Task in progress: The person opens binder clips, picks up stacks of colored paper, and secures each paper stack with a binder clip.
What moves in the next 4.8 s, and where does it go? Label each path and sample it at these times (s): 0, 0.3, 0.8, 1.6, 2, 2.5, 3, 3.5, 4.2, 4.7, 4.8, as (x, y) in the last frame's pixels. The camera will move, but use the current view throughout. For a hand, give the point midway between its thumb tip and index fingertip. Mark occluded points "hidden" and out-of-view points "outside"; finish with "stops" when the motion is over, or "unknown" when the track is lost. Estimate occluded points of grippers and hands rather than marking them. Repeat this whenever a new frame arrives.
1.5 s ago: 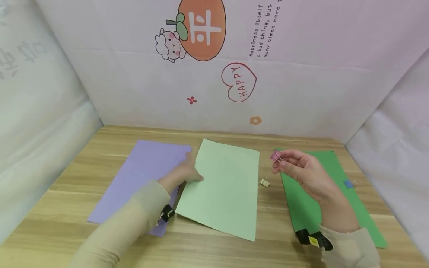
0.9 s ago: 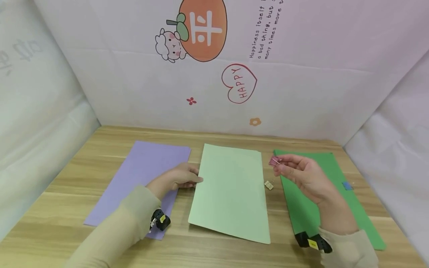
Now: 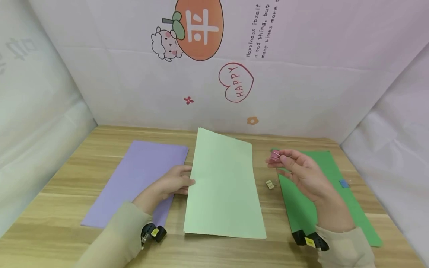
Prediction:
light green paper stack: (224, 185) (220, 178) (218, 166) (210, 153) (210, 153) (213, 154) (216, 154) (216, 157) (221, 160) (225, 165) (226, 166)
pink binder clip: (275, 156) (278, 154) (281, 147) (276, 145) (276, 146) (271, 147) (267, 147) (265, 151) (265, 153) (265, 158) (265, 158)
left hand: (199, 174) (193, 173) (186, 164) (164, 165) (172, 161) (162, 164) (178, 161) (179, 159) (189, 158) (195, 161) (197, 162)
right hand: (281, 158) (283, 156) (289, 149) (285, 143) (284, 144) (278, 145) (276, 147) (275, 154) (273, 155) (274, 158) (274, 159)

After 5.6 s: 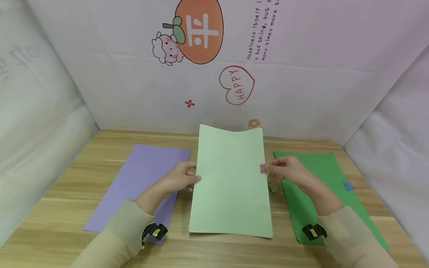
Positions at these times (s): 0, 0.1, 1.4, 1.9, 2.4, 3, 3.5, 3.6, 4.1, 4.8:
light green paper stack: (231, 179) (232, 181) (230, 189) stops
pink binder clip: (263, 169) (264, 171) (260, 177) stops
left hand: (205, 171) (207, 172) (206, 186) (201, 180) (195, 181) (170, 179) (167, 184) (168, 185) (171, 186) unknown
right hand: (270, 169) (270, 170) (271, 176) (269, 179) (277, 176) (286, 182) (286, 189) (285, 188) (284, 185) (281, 179)

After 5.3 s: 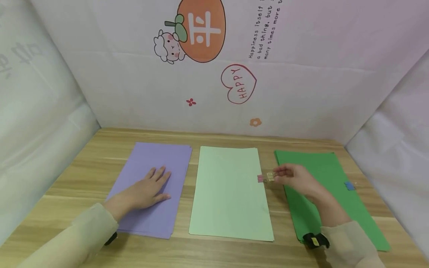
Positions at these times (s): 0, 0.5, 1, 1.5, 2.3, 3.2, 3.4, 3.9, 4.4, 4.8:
purple paper stack: (149, 187) (151, 190) (151, 191) (151, 191) (151, 192) (155, 193) (155, 192) (156, 194) (151, 191) (147, 180)
yellow binder clip: (271, 176) (276, 168) (278, 157) (276, 149) (278, 148) (284, 148) (285, 148) (285, 151) (283, 151) (282, 148)
left hand: (174, 183) (176, 187) (163, 177) (145, 172) (136, 175) (137, 173) (138, 173) (138, 179) (133, 178) (126, 170)
right hand: (278, 174) (282, 165) (285, 158) (283, 150) (285, 149) (292, 148) (294, 148) (293, 150) (291, 150) (289, 149)

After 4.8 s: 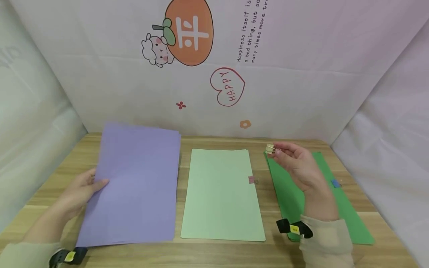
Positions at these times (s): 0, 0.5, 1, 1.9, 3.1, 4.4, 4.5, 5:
purple paper stack: (136, 184) (141, 171) (136, 159) (179, 152) (181, 152) (185, 155) (187, 156) (188, 157)
yellow binder clip: (269, 149) (264, 147) (263, 151) (263, 225) (256, 224) (246, 195) (245, 191) (237, 187)
left hand: (114, 175) (120, 167) (112, 158) (153, 151) (155, 152) (159, 155) (161, 155) (163, 156)
right hand: (277, 149) (272, 150) (270, 149) (257, 185) (257, 234) (251, 196) (251, 192) (245, 190)

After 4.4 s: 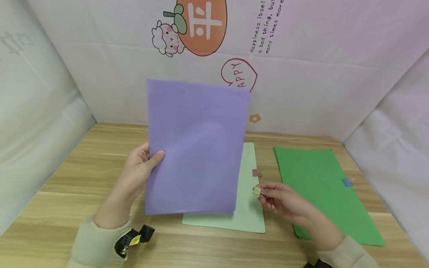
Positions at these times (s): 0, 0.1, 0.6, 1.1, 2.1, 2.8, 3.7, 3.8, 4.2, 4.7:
purple paper stack: (195, 149) (197, 151) (198, 152) (199, 152) (200, 151) (201, 153) (196, 156) (191, 156) (168, 152) (147, 149)
yellow binder clip: (257, 191) (257, 187) (249, 184) (255, 172) (251, 158) (250, 160) (239, 162) (234, 160) (211, 154) (190, 147)
left hand: (169, 148) (171, 149) (173, 150) (173, 150) (173, 149) (176, 150) (170, 151) (165, 150) (143, 145) (127, 142)
right hand: (262, 193) (262, 188) (257, 187) (261, 176) (258, 161) (256, 162) (246, 163) (241, 163) (219, 155) (199, 149)

